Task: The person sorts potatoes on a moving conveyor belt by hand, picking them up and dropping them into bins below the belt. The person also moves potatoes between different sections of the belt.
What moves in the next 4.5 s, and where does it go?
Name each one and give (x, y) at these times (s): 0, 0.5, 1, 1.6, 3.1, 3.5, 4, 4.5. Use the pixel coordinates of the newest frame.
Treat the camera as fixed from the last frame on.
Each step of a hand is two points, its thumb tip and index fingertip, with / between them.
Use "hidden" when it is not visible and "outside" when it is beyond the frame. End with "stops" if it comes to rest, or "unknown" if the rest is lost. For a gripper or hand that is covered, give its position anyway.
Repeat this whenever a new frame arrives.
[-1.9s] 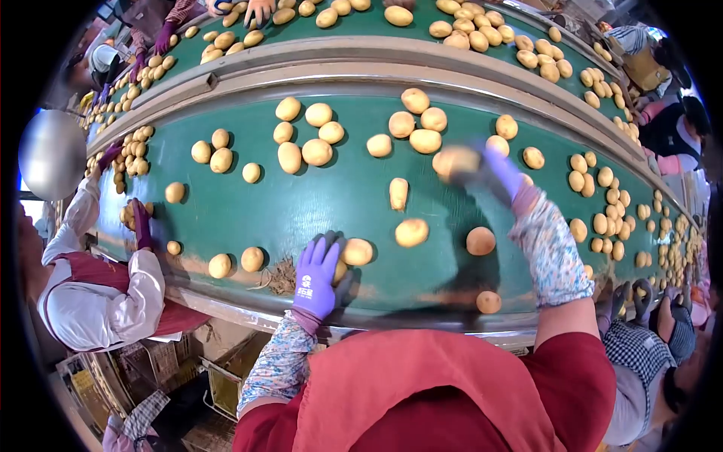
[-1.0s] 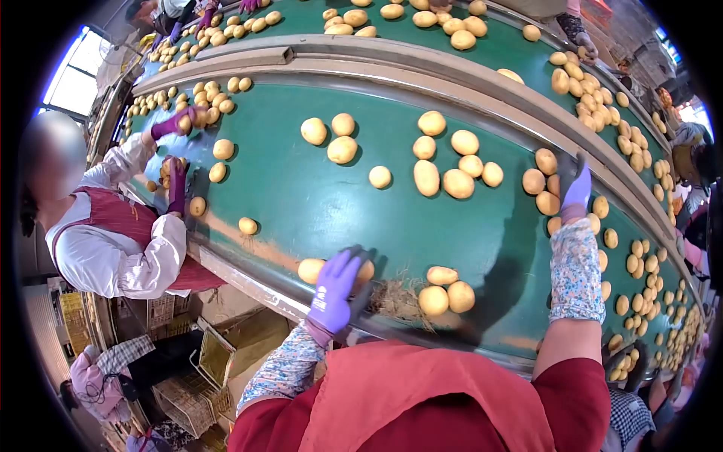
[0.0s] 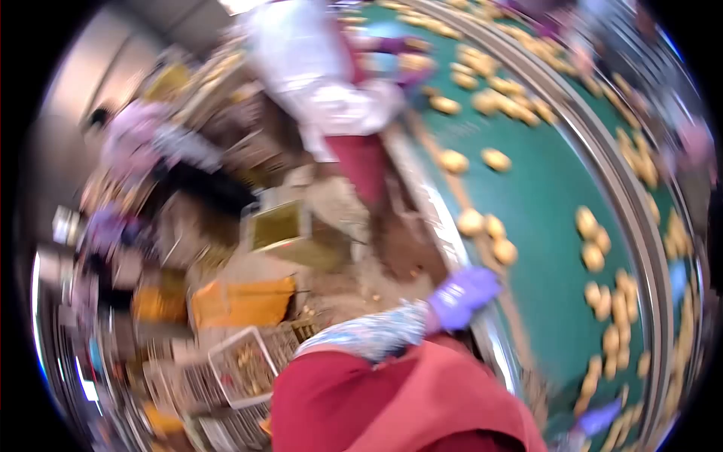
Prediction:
clump of dry roots and straw: (535, 401) (542, 376) (503, 309) hidden (374, 129) (349, 181) hidden hidden
left hand: (482, 306)/(499, 291) (471, 256)/(482, 237) (506, 259)/(516, 238) (445, 152)/(441, 131) (386, 140)/(397, 134) (355, 182)/(364, 175) (238, 345)/(241, 352) (315, 185)/(309, 184)
right hand: (599, 388)/(618, 379) (523, 394)/(559, 374) (510, 324)/(516, 306) (442, 193)/(446, 175) (390, 140)/(394, 138) (371, 194)/(367, 186) (497, 156)/(506, 143) (479, 174)/(487, 156)

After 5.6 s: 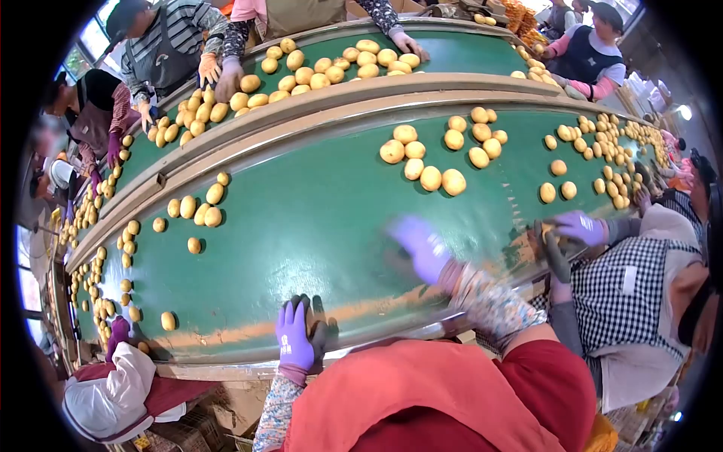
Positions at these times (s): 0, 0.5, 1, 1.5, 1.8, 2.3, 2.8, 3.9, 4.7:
round tan potato: hidden (293, 324) (272, 330) hidden hidden hidden hidden hidden hidden
round yellow potato: hidden hidden (210, 319) (161, 334) (164, 334) hidden hidden hidden hidden
oval yellow potato: hidden hidden hidden hidden hidden (126, 252) (148, 276) hidden hidden
left hand: (320, 325)/(306, 301) (299, 331)/(275, 315) (279, 339)/(256, 323) (181, 342)/(164, 336) (177, 340)/(160, 331) (141, 255)/(133, 249) (139, 269)/(146, 262) (158, 324)/(151, 301) (136, 373)/(128, 354)
right hand: (393, 251)/(389, 233) (373, 199)/(360, 181) (346, 225)/(337, 203) (283, 358)/(265, 347) (199, 203)/(202, 186) (216, 274)/(209, 262) (208, 268)/(202, 253) (229, 366)/(230, 359) (160, 314)/(150, 295)

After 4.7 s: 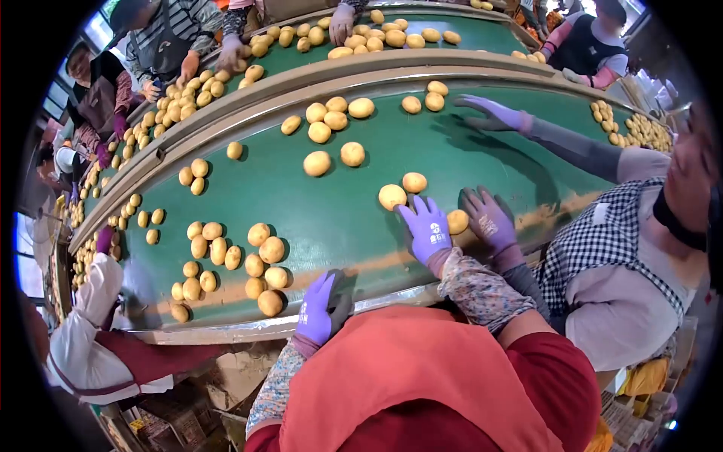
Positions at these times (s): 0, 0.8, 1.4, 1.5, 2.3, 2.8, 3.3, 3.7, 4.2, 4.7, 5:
round yellow potato: (392, 198) (348, 231) hidden hidden hidden hidden hidden hidden hidden hidden hidden
large yellow potato: hidden (257, 252) (206, 226) (179, 207) (170, 167) hidden hidden hidden hidden hidden hidden
round tan potato: hidden hidden hidden hidden hidden hidden (157, 236) (118, 245) hidden hidden hidden
left hand: (346, 299)/(340, 275) (295, 316)/(291, 291) (175, 306)/(175, 295) (166, 301)/(167, 290) (145, 264)/(145, 253) (171, 303)/(167, 275) (122, 259)/(111, 252) (122, 248)/(123, 242) (117, 246)/(112, 242) (109, 219)/(105, 213) (112, 284)/(109, 271)
right hand: (409, 226)/(400, 206) (341, 237)/(348, 211) (210, 235)/(213, 214) (180, 213)/(192, 198) (173, 171)/(179, 172) (156, 237)/(151, 224) (153, 243)/(161, 233) (118, 254)/(124, 247) (123, 217)/(128, 205) (123, 279)/(118, 266) (111, 227)/(114, 217)

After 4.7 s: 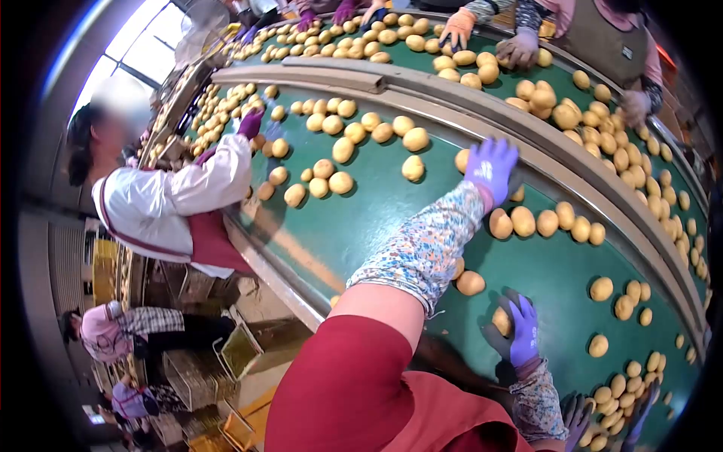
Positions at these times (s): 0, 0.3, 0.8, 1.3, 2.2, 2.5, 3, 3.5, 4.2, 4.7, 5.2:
round tan potato: hidden hidden (380, 284) (484, 137) hidden hidden hidden hidden hidden hidden hidden
oval yellow potato: hidden hidden hidden hidden (317, 129) (309, 56) hidden hidden hidden hidden hidden
round blemished potato: hidden hidden hidden hidden hidden hidden (248, 152) (280, 70) hidden hidden hidden
long blemished potato: hidden hidden hidden (242, 151) (242, 151) (242, 151) (242, 151) (240, 158) (236, 169) hidden hidden
left hand: (518, 172)/(515, 149) (476, 327)/(495, 307) (354, 157)/(340, 147) (306, 172)/(299, 151) (317, 120)/(324, 123) (293, 77)/(300, 75) (242, 156)/(241, 143) (255, 80)/(269, 75) (241, 184)/(248, 168) (211, 183)/(215, 172) (195, 198)/(201, 187)
right hand: (491, 325)/(502, 300) (545, 227)/(557, 214) (389, 321)/(382, 301) (478, 146)/(475, 135) (339, 180)/(347, 168) (331, 136)/(331, 119) (358, 94)/(363, 90) (244, 197)/(242, 192) (324, 168)/(336, 153) (304, 169)/(310, 155) (295, 186)/(307, 184)

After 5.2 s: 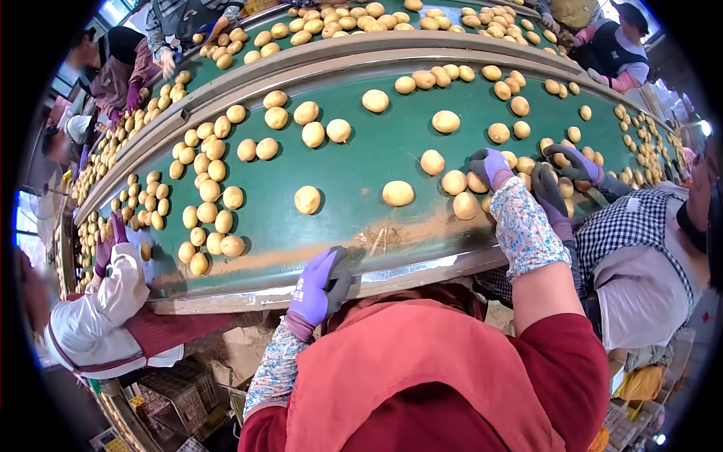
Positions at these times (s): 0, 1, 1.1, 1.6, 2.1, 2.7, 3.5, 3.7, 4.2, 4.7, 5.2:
round pinkish potato: hidden hidden hidden hidden hidden hidden (203, 239) (186, 246) (157, 183) hidden hidden
scarred tan potato: hidden hidden hidden hidden (164, 226) (164, 226) (164, 226) (164, 226) (156, 229) (138, 275) (137, 290)
oval tan potato: hidden hidden hidden hidden hidden hidden hidden hidden hidden (160, 178) (124, 197)
left hand: (345, 276)/(341, 252) (232, 374)/(236, 373) (232, 403)/(233, 399) (265, 333)/(259, 308) (243, 331)/(247, 321) (225, 332)/(230, 319) (167, 289)/(168, 278) (156, 283)/(158, 275) (140, 271)/(144, 261) (136, 276)/(143, 270) (136, 291)/(139, 282)
right hand: (472, 164)/(473, 159) (278, 234)/(272, 209) (259, 242)/(247, 221) (267, 251)/(260, 230) (253, 282)/(250, 260) (220, 246)/(217, 228) (197, 282)/(198, 270) (173, 243)/(179, 241) (155, 232)/(156, 228) (159, 191)/(161, 169) (124, 203)/(128, 201)

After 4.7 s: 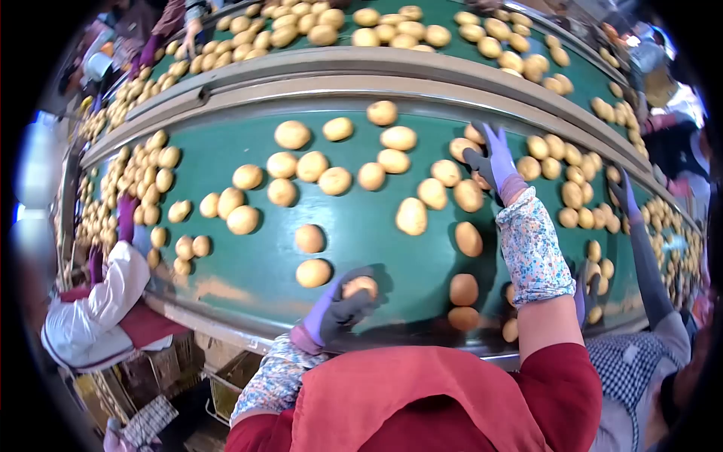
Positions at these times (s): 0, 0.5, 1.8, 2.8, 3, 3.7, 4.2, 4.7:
scarred tan potato: (359, 288) (299, 297) (159, 281) (135, 254) (135, 254) hidden hidden hidden
oval tan potato: (476, 133) (397, 102) hidden hidden hidden hidden hidden hidden
oval yellow potato: hidden hidden hidden (182, 245) (172, 224) hidden hidden hidden
large yellow potato: hidden hidden hidden hidden hidden hidden (151, 165) (125, 132)
left hand: (368, 294)/(373, 279) (307, 307)/(309, 283) (150, 265)/(161, 271) (137, 232)/(133, 211) (146, 211)/(141, 181) (141, 197)/(152, 171) (139, 194)/(140, 177) (111, 203)/(110, 190)
right hand: (466, 152)/(480, 121) (399, 115)/(391, 115) (228, 219)/(214, 193) (187, 249)/(176, 240) (175, 230)/(168, 213) (127, 190)/(137, 174) (146, 174)/(155, 153) (124, 141)/(125, 124)

